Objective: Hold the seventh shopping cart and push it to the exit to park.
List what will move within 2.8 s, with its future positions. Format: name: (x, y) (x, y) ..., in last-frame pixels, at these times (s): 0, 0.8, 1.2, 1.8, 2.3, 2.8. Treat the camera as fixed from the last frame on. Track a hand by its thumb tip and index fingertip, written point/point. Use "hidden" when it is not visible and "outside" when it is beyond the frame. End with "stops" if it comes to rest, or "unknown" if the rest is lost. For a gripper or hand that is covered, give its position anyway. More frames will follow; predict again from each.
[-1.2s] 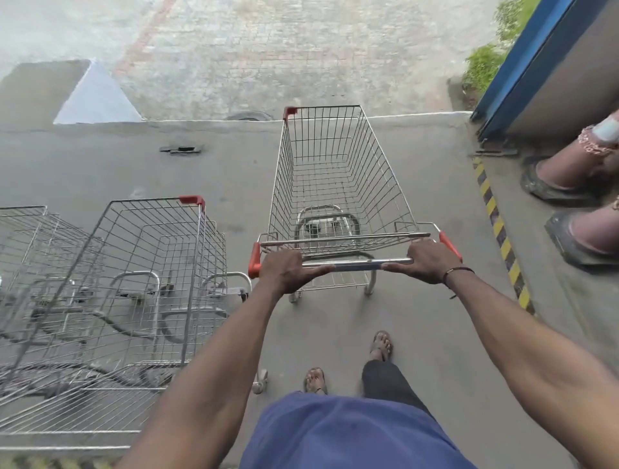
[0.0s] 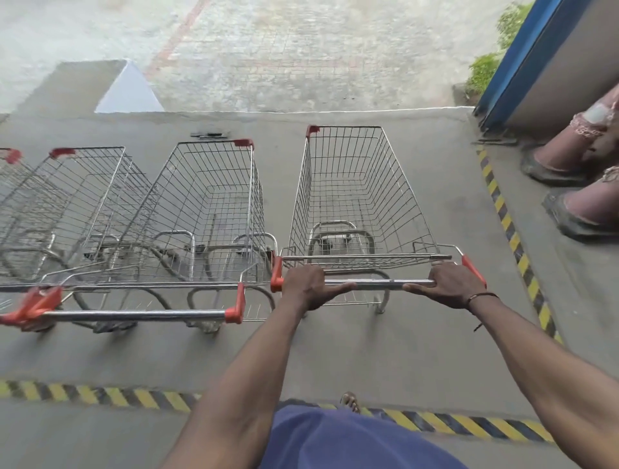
wire shopping cart with red trim: (356, 215) (349, 241) (349, 244) (352, 242) (354, 252) (354, 254)
left hand: (356, 288)/(313, 294) (347, 319)/(303, 324) (347, 324)/(302, 328) (348, 321)/(304, 326) (346, 333)/(300, 333) (342, 335)/(296, 337)
right hand: (405, 286)/(446, 295) (379, 317)/(425, 329) (381, 319)/(426, 330) (382, 313)/(425, 325) (380, 325)/(423, 340) (378, 328)/(419, 345)

